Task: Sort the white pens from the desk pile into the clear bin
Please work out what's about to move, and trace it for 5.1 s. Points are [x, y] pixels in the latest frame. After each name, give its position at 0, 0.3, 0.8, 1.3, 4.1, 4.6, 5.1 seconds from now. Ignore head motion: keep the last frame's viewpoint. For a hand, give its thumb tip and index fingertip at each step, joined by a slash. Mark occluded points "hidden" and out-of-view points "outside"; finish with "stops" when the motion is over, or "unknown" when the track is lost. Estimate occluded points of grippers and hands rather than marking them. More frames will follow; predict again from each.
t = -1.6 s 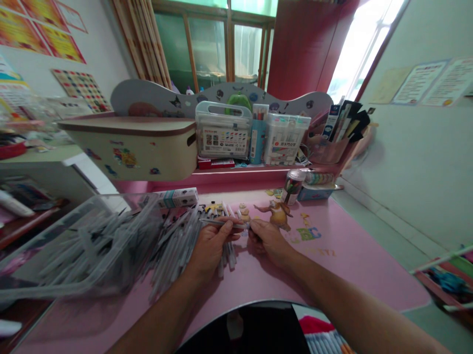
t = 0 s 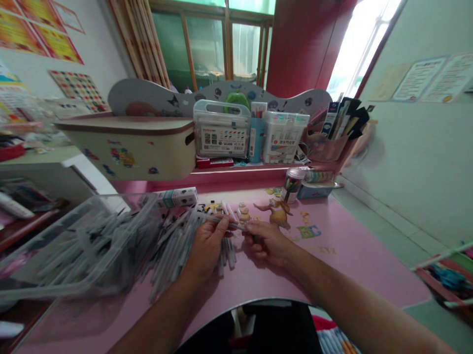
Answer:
translucent white pen: [220, 222] [193, 212] [230, 222] [234, 247] hidden hidden hidden
translucent white pen: hidden hidden hidden hidden [235, 243] [237, 233] [234, 225]
thin black pen refill: hidden [234, 228] [224, 225] [249, 224] hidden hidden hidden
left hand: [229, 216]/[234, 222] [197, 205]/[205, 208] [241, 223]/[239, 222] [237, 230]/[239, 225] [153, 207]/[158, 200] [230, 218]/[226, 211] [242, 226]/[240, 225]
right hand: [247, 231]/[248, 231] [251, 236]/[256, 234] [242, 233]/[246, 236] [255, 225]/[252, 222] [231, 266]/[238, 251] [244, 248]/[238, 234] [243, 246]/[240, 244]

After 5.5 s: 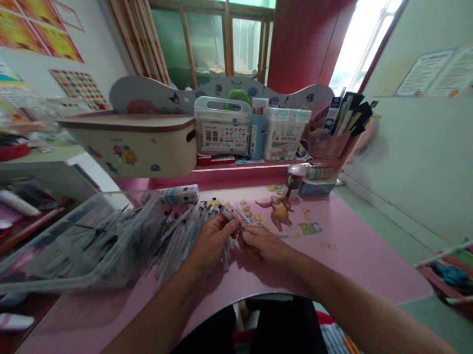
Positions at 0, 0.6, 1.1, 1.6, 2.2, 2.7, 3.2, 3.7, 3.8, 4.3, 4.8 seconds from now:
translucent white pen: [233, 222] [233, 223] [223, 255] [225, 222] [226, 221] [226, 221] [226, 220] [226, 221] [222, 218] [174, 212] [218, 226]
thin black pen refill: hidden hidden hidden hidden hidden hidden hidden hidden hidden [243, 202] [238, 223]
left hand: [240, 220]/[240, 222] [240, 224]/[240, 228] [246, 235]/[244, 232] [240, 224]/[242, 216] [237, 217]/[240, 218] [235, 215]/[239, 218] [235, 216]/[239, 219] [235, 216]/[239, 219] [232, 214]/[236, 218] [179, 201]/[182, 204] [221, 214]/[224, 219]
right hand: [240, 233]/[247, 246] [240, 237]/[237, 240] [250, 219]/[257, 234] [252, 215]/[258, 228] [249, 219]/[256, 228] [249, 225]/[253, 224] [249, 219]/[250, 225] [249, 217]/[250, 229] [247, 220]/[252, 230] [254, 214]/[261, 219] [249, 224]/[247, 224]

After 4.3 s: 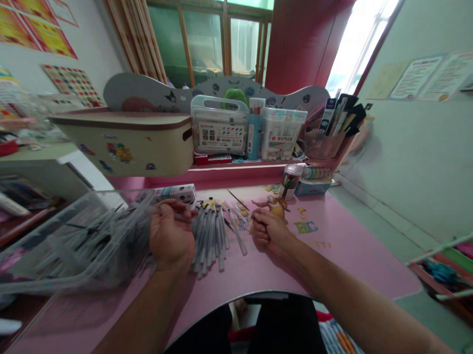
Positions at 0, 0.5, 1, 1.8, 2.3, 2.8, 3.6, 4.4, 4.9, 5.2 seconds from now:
translucent white pen: [170, 210] [214, 225] [240, 244] [168, 194] [113, 195] hidden hidden hidden hidden hidden
thin black pen refill: [239, 202] [235, 222] [212, 212] [152, 186] hidden hidden hidden hidden hidden hidden
left hand: [175, 200]/[178, 203] [217, 213]/[221, 218] [241, 228]/[247, 224] [179, 193]/[184, 191] [120, 179]/[114, 173] [126, 193]/[127, 185] [139, 188]/[149, 180] [115, 203]/[128, 197] [185, 212]/[201, 202] [231, 214]/[229, 201]
right hand: [250, 213]/[258, 218] [245, 223]/[243, 223] [246, 226]/[238, 228] [248, 232]/[244, 232] [246, 233]/[243, 233] [246, 233]/[243, 235] [247, 240]/[245, 238] [242, 243]/[237, 241] [242, 243]/[240, 244] [250, 235]/[244, 227]

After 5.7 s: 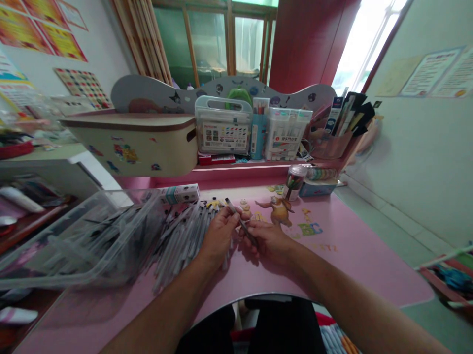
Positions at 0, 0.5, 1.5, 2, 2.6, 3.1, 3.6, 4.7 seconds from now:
translucent white pen: [240, 221] [234, 215] [233, 215] [234, 216] [234, 246] [233, 221] [229, 219] [228, 217]
right hand: [244, 231]/[243, 233] [245, 228]/[246, 232] [242, 228]/[242, 234] [243, 228]/[240, 238] [255, 211]/[259, 224] [254, 214]/[261, 223] [252, 216]/[258, 223] [252, 216]/[257, 225]

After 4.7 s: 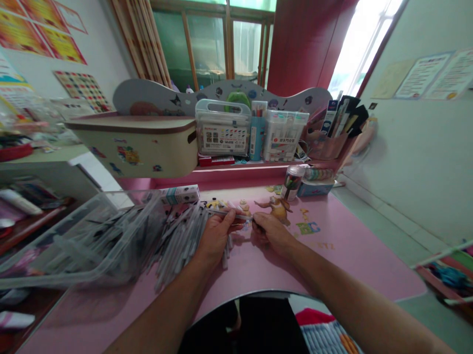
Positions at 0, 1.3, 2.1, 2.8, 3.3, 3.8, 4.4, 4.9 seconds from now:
translucent white pen: [229, 214] [220, 212] [226, 220] [239, 234] [217, 213] [114, 176] hidden hidden
thin black pen refill: hidden [239, 219] [240, 212] [242, 229] [208, 206] hidden hidden hidden
left hand: [238, 209]/[242, 214] [220, 202]/[226, 208] [232, 207]/[237, 217] [238, 219]/[244, 215] [225, 207]/[227, 208] [127, 194]/[129, 190] [134, 189]/[135, 190] [219, 250]/[228, 248]
right hand: [251, 215]/[256, 224] [250, 227]/[255, 229] [257, 229]/[254, 219] [249, 230]/[237, 217] [264, 214]/[260, 204] [259, 221]/[253, 208] [258, 223]/[252, 211] [236, 248]/[228, 248]

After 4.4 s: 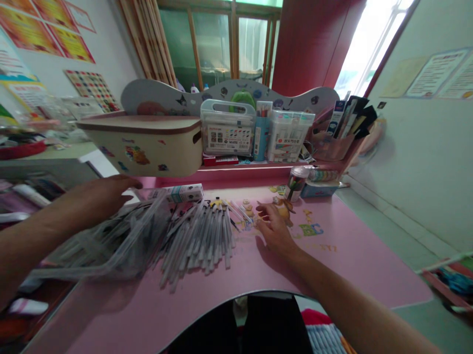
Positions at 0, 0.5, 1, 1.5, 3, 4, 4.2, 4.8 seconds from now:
translucent white pen: [229, 233] [229, 233] [232, 227] [235, 220] [233, 222] [222, 253] [224, 249] [228, 217]
left hand: [141, 188]/[142, 188] [222, 249]/[231, 247] [250, 228]/[255, 229] [241, 218]/[238, 213] [242, 220]/[241, 224] [245, 234]/[245, 232] [244, 232]/[246, 232] [235, 212]/[240, 216]
right hand: [261, 223]/[256, 212] [239, 247]/[231, 247] [249, 237]/[240, 227] [250, 231]/[239, 228] [243, 233]/[236, 232] [250, 221]/[257, 236] [249, 220]/[258, 237] [252, 222]/[256, 222]

